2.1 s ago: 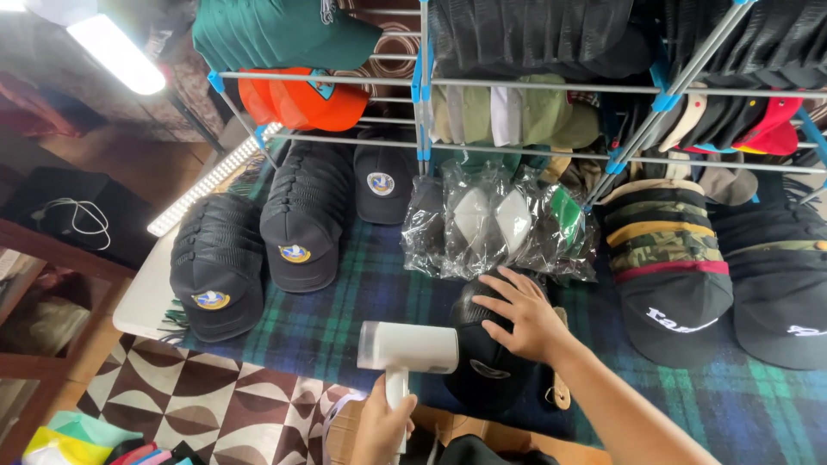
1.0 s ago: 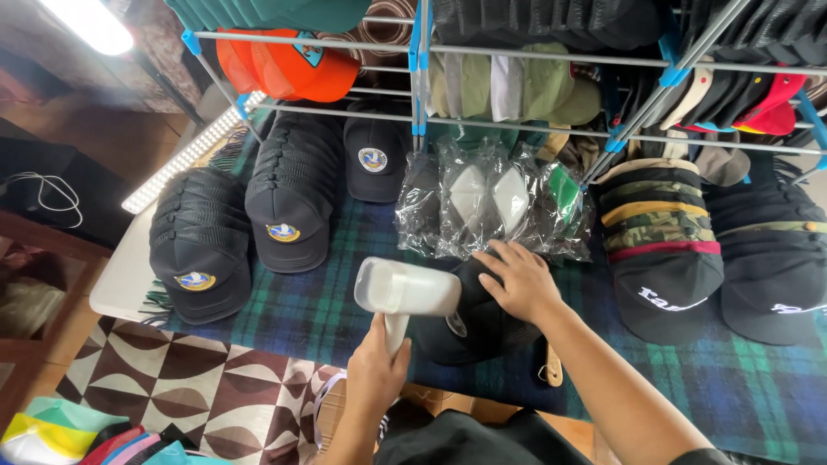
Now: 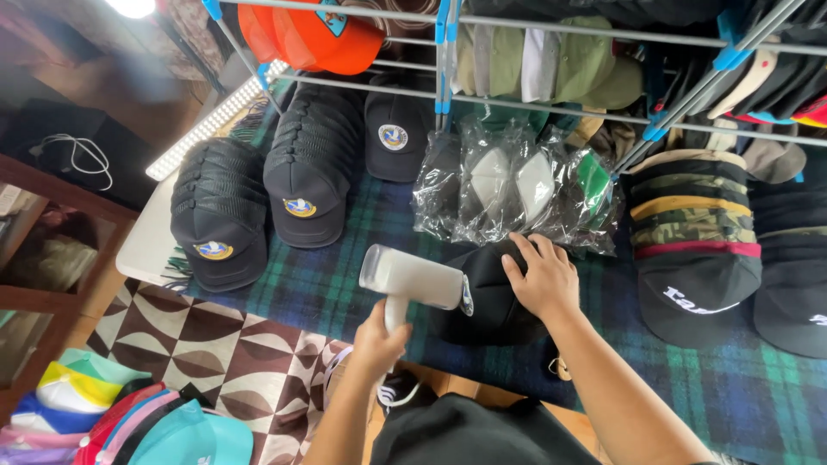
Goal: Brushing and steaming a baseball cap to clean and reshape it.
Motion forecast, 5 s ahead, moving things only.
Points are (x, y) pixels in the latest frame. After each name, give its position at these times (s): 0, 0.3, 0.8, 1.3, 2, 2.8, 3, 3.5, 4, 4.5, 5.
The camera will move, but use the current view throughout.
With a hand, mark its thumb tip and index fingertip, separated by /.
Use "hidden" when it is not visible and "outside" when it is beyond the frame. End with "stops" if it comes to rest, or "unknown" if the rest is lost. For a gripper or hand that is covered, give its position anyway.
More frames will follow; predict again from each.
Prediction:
white handheld steamer: (410, 282) (412, 333) (438, 374) (541, 373) (646, 361) (653, 356) stops
wooden cap brush: (562, 366) (562, 366) (562, 366) (562, 366) (562, 366) (589, 319) (598, 366) (591, 322) (564, 408) (600, 298) (486, 398)
black mesh cap with round patch: (491, 293) (490, 295) (487, 303) (500, 295) (502, 293) (512, 307) (527, 310) (525, 307) (532, 314) (519, 310) (523, 311)
left hand: (407, 328)/(393, 305) (423, 375)/(402, 358) (459, 415)/(442, 400) (525, 430)/(502, 366) (451, 304)/(454, 259) (465, 312)/(454, 280) (512, 293)/(517, 269) (543, 303)/(552, 275) (547, 304)/(556, 277) (536, 303)/(548, 276) (536, 305)/(550, 281)
right hand: (507, 259)/(513, 238) (509, 259)/(514, 235) (518, 273)/(517, 246) (518, 417)/(510, 396) (618, 385)/(642, 384) (560, 363)/(573, 333) (577, 401)/(575, 382) (557, 358)/(570, 344) (540, 450)/(547, 425) (562, 334)/(579, 320) (461, 444)/(473, 422)

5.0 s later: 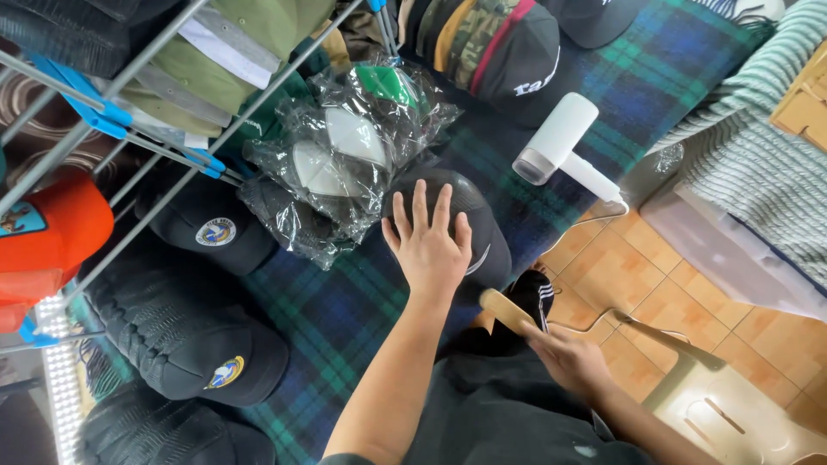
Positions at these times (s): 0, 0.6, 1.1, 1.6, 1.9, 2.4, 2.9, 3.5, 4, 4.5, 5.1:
wooden cap brush: (512, 314) (563, 279) (510, 239) (471, 235) (453, 271) (485, 288) (494, 186) (445, 162) (421, 294) (371, 218) (523, 195)
left hand: (460, 215)/(447, 188) (459, 217)/(445, 191) (456, 217)/(444, 190) (396, 216)/(407, 183) (359, 213)/(394, 178) (384, 212)/(410, 183) (387, 215)/(406, 184) (429, 281)/(416, 275) (465, 286)/(457, 285) (466, 299)/(462, 299) (414, 286)/(399, 278)
right hand: (535, 347)/(524, 326) (559, 313)/(560, 283) (507, 276)/(513, 244) (491, 279)/(474, 256) (484, 294)/(460, 284) (513, 296)/(502, 304) (518, 237)/(495, 223) (491, 160)/(471, 147) (439, 248)/(446, 248) (392, 198)/(381, 195) (542, 213)/(546, 222)

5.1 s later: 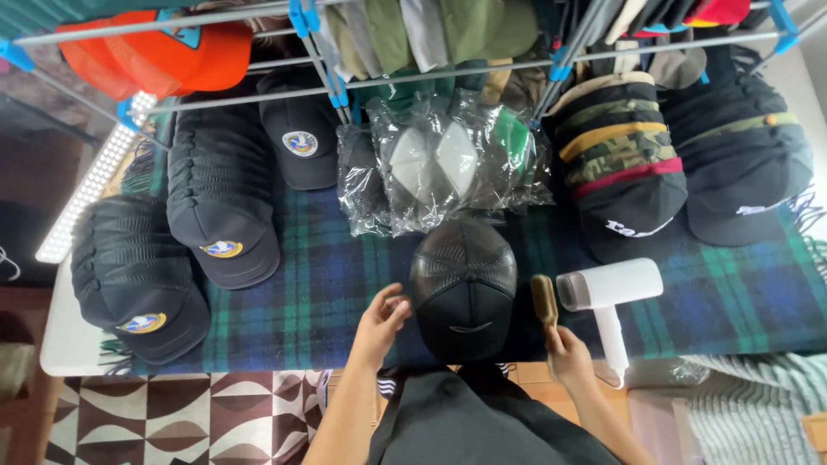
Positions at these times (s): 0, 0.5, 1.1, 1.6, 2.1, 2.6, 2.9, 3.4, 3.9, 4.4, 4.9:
wooden cap brush: (545, 305) (542, 273) stops
black mesh cap with round patch: (463, 289) (462, 289) (556, 353) (477, 312) (476, 324) (499, 292) (513, 289) (425, 275) (289, 271) (246, 252) (236, 247)
left hand: (406, 304)/(401, 288) (414, 294)/(402, 266) (479, 378)/(477, 359) (425, 313)/(424, 316) (415, 303)/(423, 317) (428, 272)/(449, 262) (444, 270)/(465, 259) (346, 280)/(369, 262) (263, 323)/(261, 305) (229, 294)/(213, 287) (238, 289)/(221, 280)
right hand: (549, 330)/(546, 340) (518, 287)/(523, 254) (613, 298)/(594, 286) (521, 259)/(517, 256) (526, 278)/(517, 283) (526, 245)/(531, 259) (536, 251)/(544, 259) (491, 268)/(485, 257) (351, 281)/(338, 262) (282, 266)/(298, 247) (285, 243)/(291, 223)

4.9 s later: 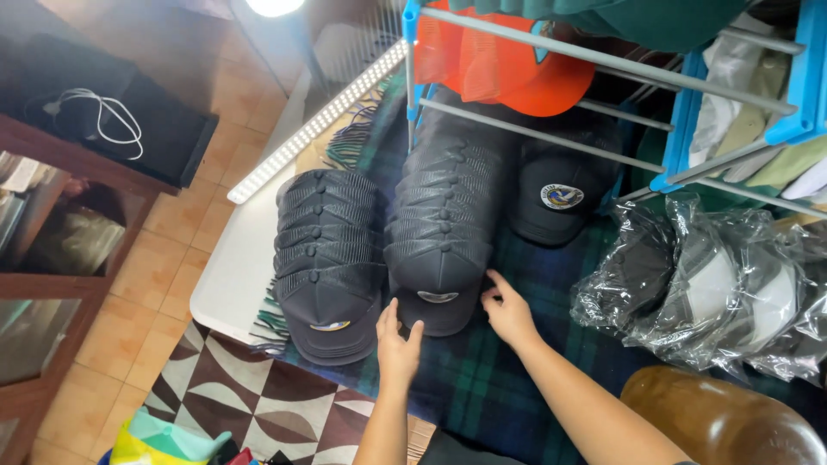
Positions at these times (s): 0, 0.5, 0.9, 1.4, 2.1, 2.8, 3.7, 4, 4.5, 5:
black mesh cap with round patch: (562, 192) (562, 192) (565, 208) (674, 379) outside outside outside outside outside outside
left hand: (419, 324)/(396, 301) (428, 341)/(415, 320) (481, 352)/(478, 333) (548, 327)/(582, 336) outside (739, 391)/(699, 371) outside/(820, 458) outside outside/(809, 447) outside/(815, 439)
right hand: (488, 297)/(492, 271) (561, 246)/(556, 245) (562, 267)/(565, 273) (720, 420)/(713, 384) outside outside outside outside outside outside/(817, 460)

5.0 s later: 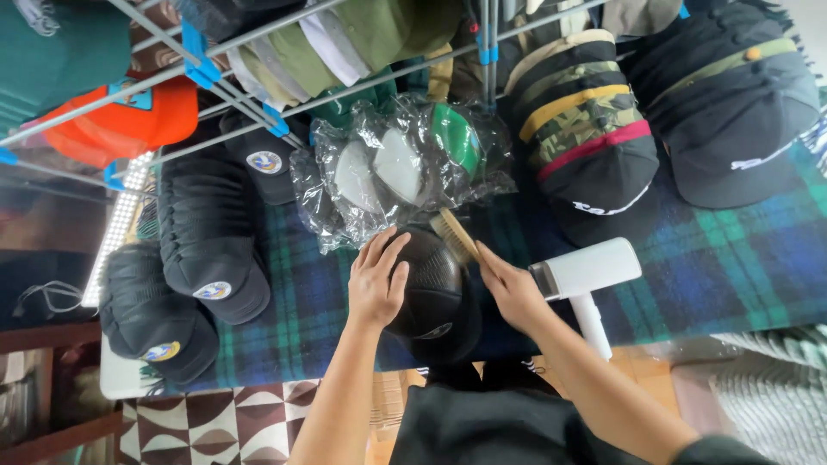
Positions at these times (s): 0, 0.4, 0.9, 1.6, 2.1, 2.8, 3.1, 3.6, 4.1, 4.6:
wooden cap brush: (459, 239) (432, 282) (418, 289) (379, 231) (313, 277) (483, 313) (438, 286) (429, 303) (458, 305) (490, 225)
black mesh cap with round patch: (430, 294) (426, 294) (414, 300) (425, 296) (423, 302) (428, 290) (434, 286) (437, 280) (436, 285) (443, 280)
left hand: (404, 260)/(407, 235) (366, 258)/(376, 240) (355, 274)/(363, 256) (406, 339)/(394, 312) (403, 341)/(405, 336) (412, 338)/(410, 338) (449, 341)/(450, 344) (465, 329)/(473, 339) (413, 280)/(416, 270) (397, 263)/(392, 238)
right hand: (487, 273)/(481, 246) (481, 308)/(466, 281) (482, 313)/(472, 290) (435, 239)/(422, 220) (367, 256)/(375, 257) (522, 343)/(521, 314) (492, 333)/(488, 312) (481, 326)/(469, 314) (497, 332)/(487, 308) (512, 267)/(507, 237)

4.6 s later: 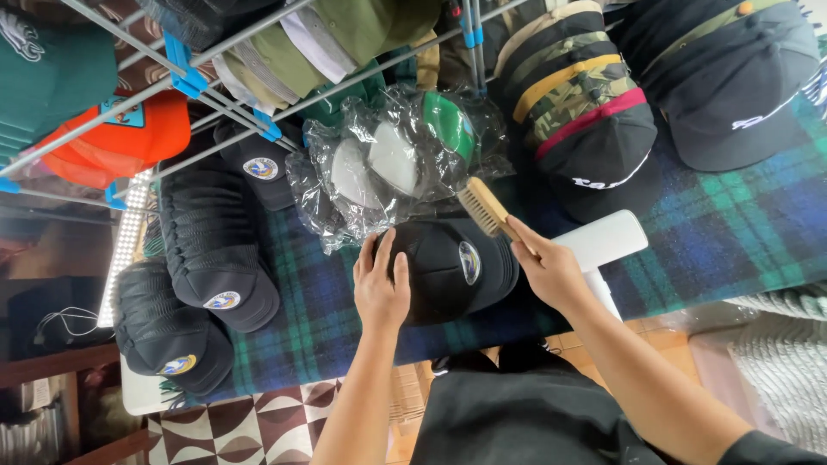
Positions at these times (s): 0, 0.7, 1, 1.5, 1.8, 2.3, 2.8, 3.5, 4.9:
wooden cap brush: (487, 208) (446, 208) (523, 269) (485, 221) (498, 309) (502, 277) (497, 298) (460, 282) (475, 328)
black mesh cap with round patch: (446, 269) (438, 267) (445, 268) (434, 271) (432, 273) (429, 275) (432, 275) (438, 269) (439, 273)
left hand: (399, 256)/(391, 231) (397, 257)/(390, 233) (402, 256)/(394, 231) (424, 265)/(394, 230) (423, 267)/(395, 229) (420, 273)/(391, 232) (420, 273)/(392, 232) (418, 269)/(394, 229) (398, 255)/(401, 227)
right hand: (514, 249)/(507, 220) (480, 235)/(464, 214) (541, 308)/(536, 278) (497, 249)/(497, 224) (492, 354)/(503, 324) (483, 310)/(508, 288) (473, 315)/(500, 295) (447, 338)/(474, 308) (466, 370)/(484, 347)

